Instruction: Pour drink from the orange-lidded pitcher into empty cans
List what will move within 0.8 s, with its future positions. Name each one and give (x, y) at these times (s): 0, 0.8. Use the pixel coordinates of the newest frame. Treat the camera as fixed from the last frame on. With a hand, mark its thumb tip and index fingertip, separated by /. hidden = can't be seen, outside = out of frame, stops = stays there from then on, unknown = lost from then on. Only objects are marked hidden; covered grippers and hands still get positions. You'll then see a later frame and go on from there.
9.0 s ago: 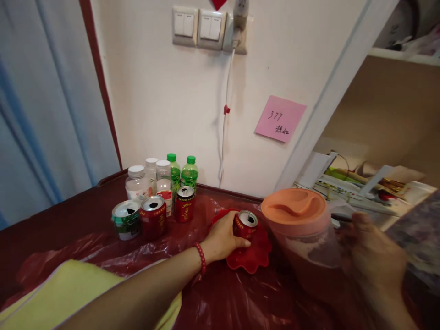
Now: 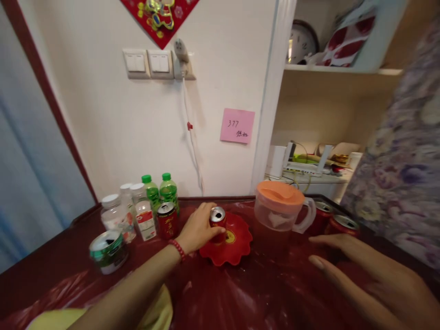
right hand: (319, 257)/(312, 243) (317, 197)/(303, 204)

